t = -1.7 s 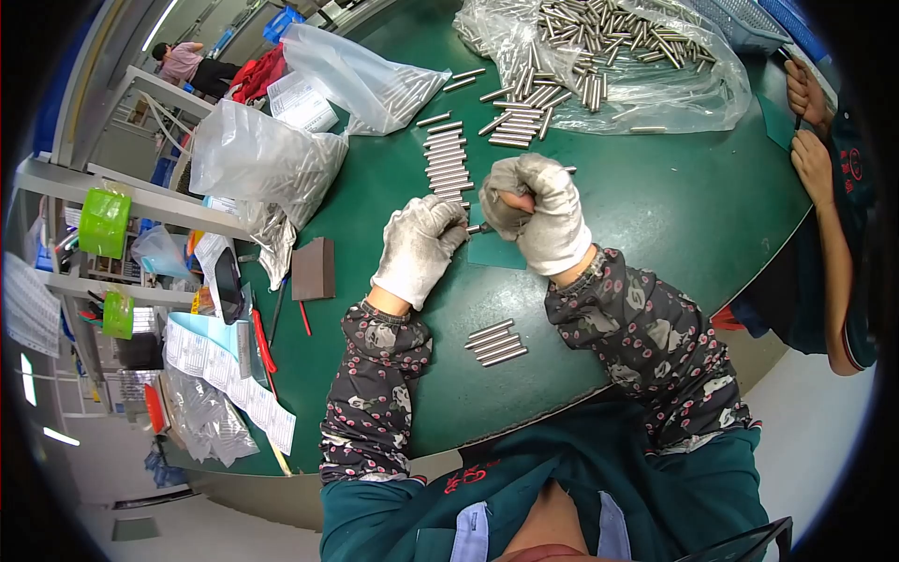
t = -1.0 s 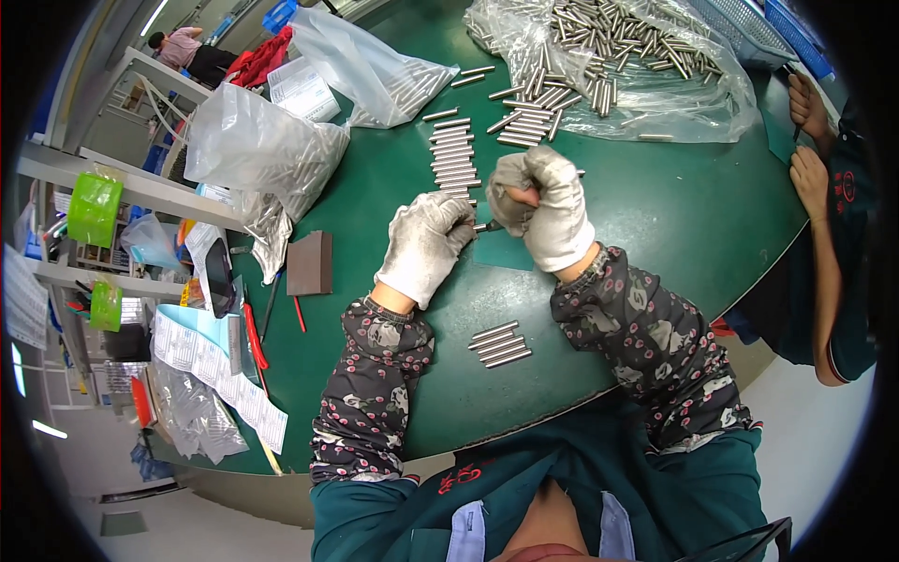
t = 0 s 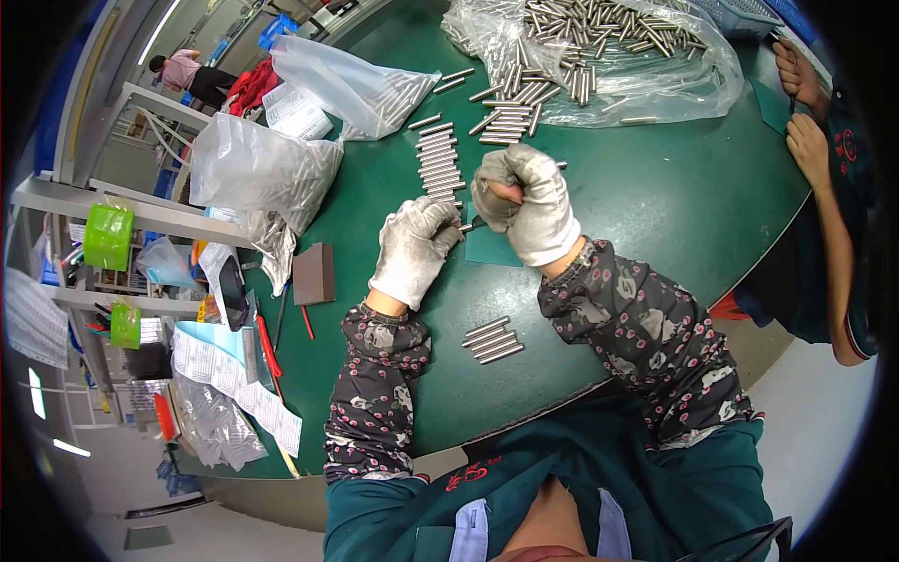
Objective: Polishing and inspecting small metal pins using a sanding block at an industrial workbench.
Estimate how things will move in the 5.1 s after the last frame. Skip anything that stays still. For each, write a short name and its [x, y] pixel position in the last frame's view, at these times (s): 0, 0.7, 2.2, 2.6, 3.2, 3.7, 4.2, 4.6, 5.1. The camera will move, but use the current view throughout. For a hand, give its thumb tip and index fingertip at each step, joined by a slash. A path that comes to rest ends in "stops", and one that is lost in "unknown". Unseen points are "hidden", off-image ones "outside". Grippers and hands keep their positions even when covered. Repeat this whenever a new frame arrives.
small steel pin: [487, 326] [487, 326] [467, 234] stops
right hand: [510, 144]/[513, 199] [508, 144]/[512, 199] [517, 142]/[519, 199] [515, 146]/[516, 203] [508, 148]/[513, 206] [488, 156]/[498, 209] [509, 144]/[517, 203] [504, 147]/[516, 205] [490, 159]/[501, 213]

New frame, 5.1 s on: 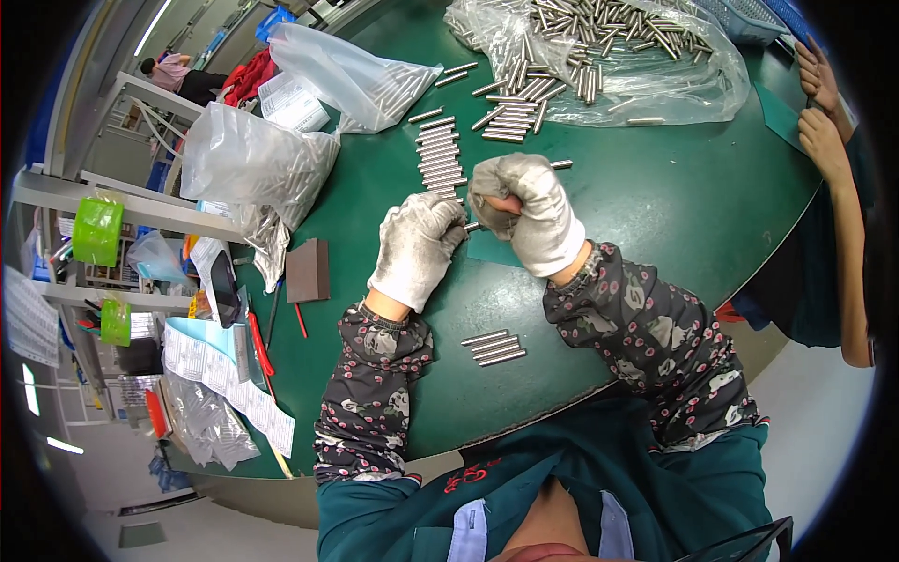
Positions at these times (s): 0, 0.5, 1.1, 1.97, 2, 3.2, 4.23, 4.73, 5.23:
slim metal deburring tool: [485, 223] [496, 221] [496, 222] [491, 224] [490, 225] [481, 229] [505, 222] [486, 233] [484, 235]
small steel pin: [469, 228] [470, 228] [448, 219] hidden hidden hidden hidden hidden hidden
small steel pin: [485, 337] [485, 337] [489, 324] [464, 233] stops
left hand: [459, 235]/[459, 218] [457, 232]/[458, 215] [486, 336]/[483, 313] [458, 242]/[458, 225] [458, 242]/[458, 225] [463, 239]/[462, 224] stops
right hand: [498, 156]/[506, 212] [526, 133]/[527, 196] [521, 130]/[525, 193] [528, 133]/[527, 194] [528, 135]/[527, 195] [512, 150]/[518, 210] [540, 121]/[542, 191] [520, 150]/[524, 213] [518, 154]/[522, 217]

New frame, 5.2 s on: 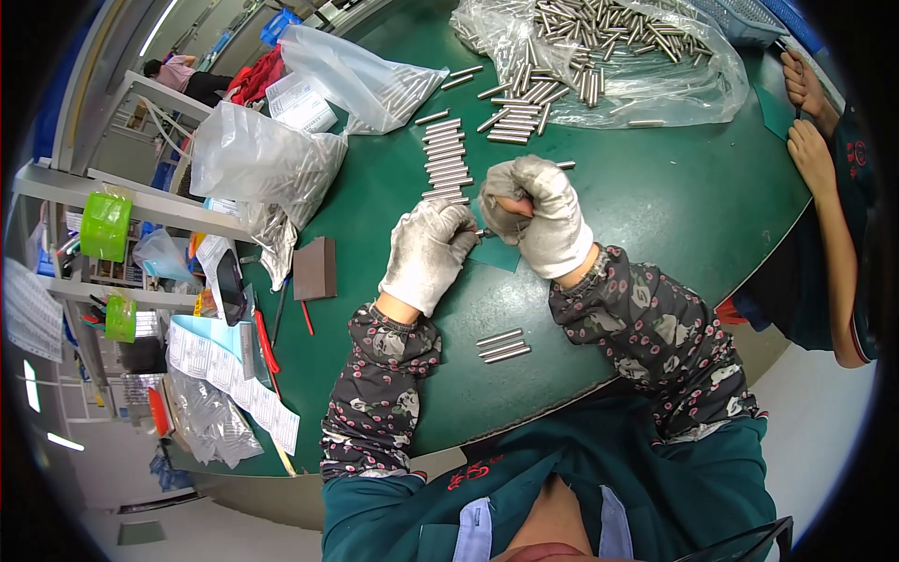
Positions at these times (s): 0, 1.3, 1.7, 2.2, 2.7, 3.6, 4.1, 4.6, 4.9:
small steel pin: [500, 336] [473, 280] [471, 244] [471, 245] [472, 244] hidden hidden hidden hidden
small steel pin: [501, 348] [482, 307] [464, 269] [464, 269] [464, 269] [467, 246] [473, 245] [475, 246] [470, 240]
left hand: [473, 238]/[469, 226] [477, 292]/[475, 279] [460, 250]/[462, 234] [464, 247]/[465, 234] [466, 249]/[465, 235] [466, 255]/[463, 242] [465, 252]/[464, 239] [468, 252]/[466, 239] [464, 245]/[461, 233]
right hand: [522, 154]/[526, 215] [515, 136]/[515, 195] [525, 140]/[531, 199] [530, 151]/[533, 206] [533, 154]/[533, 207] [518, 154]/[524, 211] [533, 153]/[532, 208] [531, 158]/[531, 214] [525, 152]/[527, 207]

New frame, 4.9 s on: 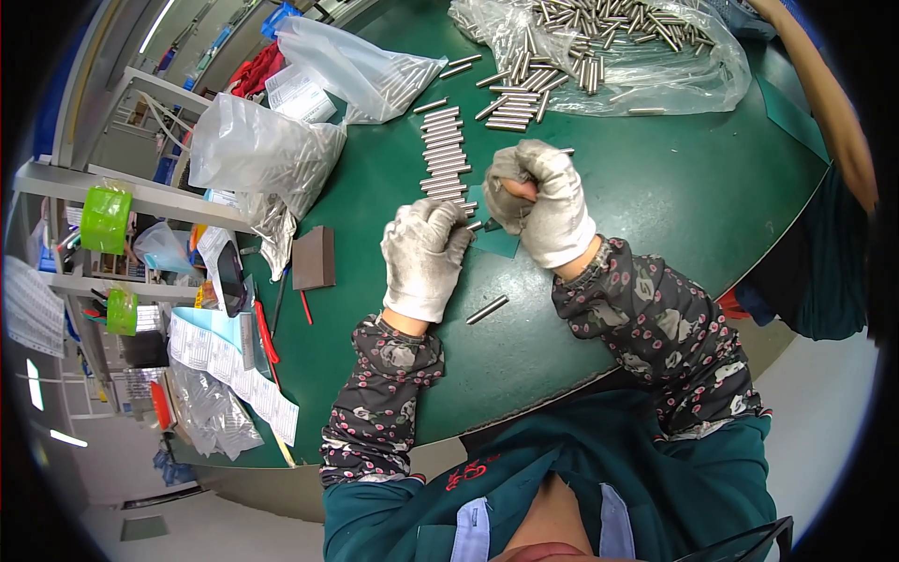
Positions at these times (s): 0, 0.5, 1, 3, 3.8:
small steel pin: [487, 309] [472, 245] [472, 238] hidden [476, 233]
right hand: [525, 138]/[527, 194] [525, 138]/[530, 194] [532, 139]/[536, 196] [522, 158]/[530, 212] [492, 155]/[501, 208]

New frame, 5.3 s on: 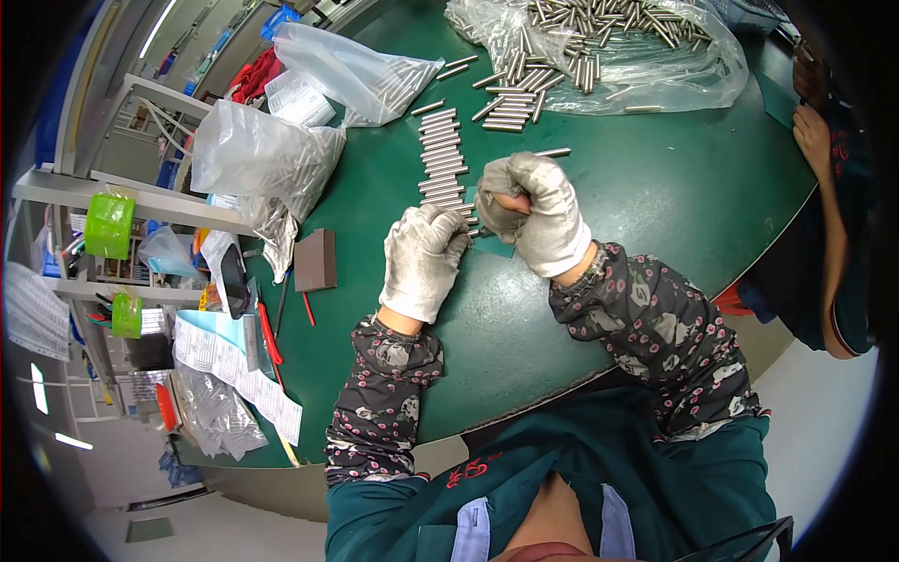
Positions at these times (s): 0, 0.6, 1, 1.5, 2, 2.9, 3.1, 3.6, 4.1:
right hand: [514, 155]/[522, 212] [488, 151]/[499, 210] [516, 146]/[521, 206] [511, 153]/[520, 211] [514, 150]/[525, 210] [524, 134]/[527, 194] [520, 136]/[524, 197] [517, 146]/[525, 208] [509, 154]/[522, 212]

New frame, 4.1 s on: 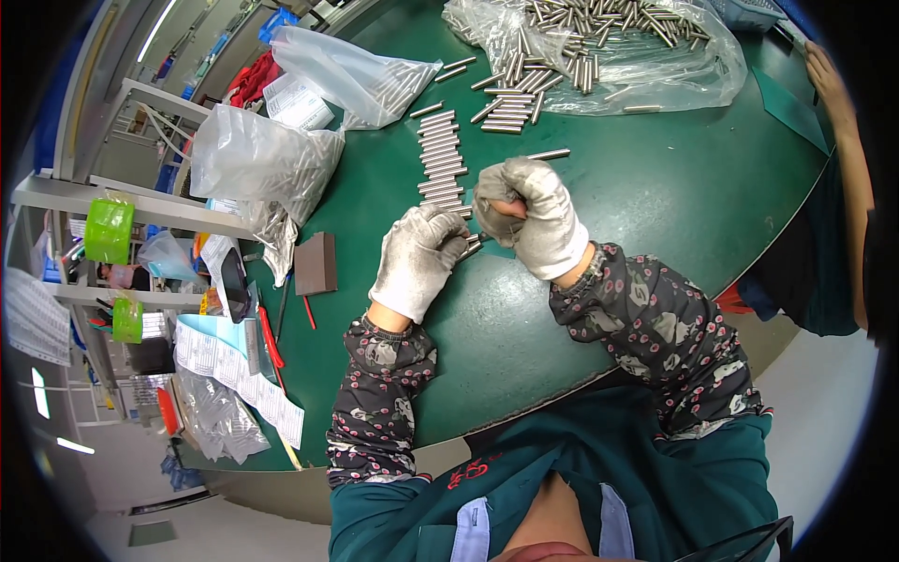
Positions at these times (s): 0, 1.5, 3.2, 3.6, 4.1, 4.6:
slim metal deburring tool: [486, 235] [487, 232] hidden [616, 209] [614, 206] [665, 207]
small steel pin: [471, 239] [470, 236] [453, 207] hidden hidden hidden
row of steel pins: [441, 170] [441, 170] [441, 170] [441, 170] [438, 170] [447, 189]
left hand: [464, 242]/[463, 230] [463, 243]/[460, 227] [454, 264]/[463, 215] [436, 240]/[437, 196] [464, 146]/[427, 109] [462, 161]/[428, 117]
right hand: [508, 156]/[521, 214] [516, 143]/[524, 205] [545, 276]/[584, 263] [541, 331]/[571, 301] [537, 319]/[567, 294] [556, 231]/[593, 234]

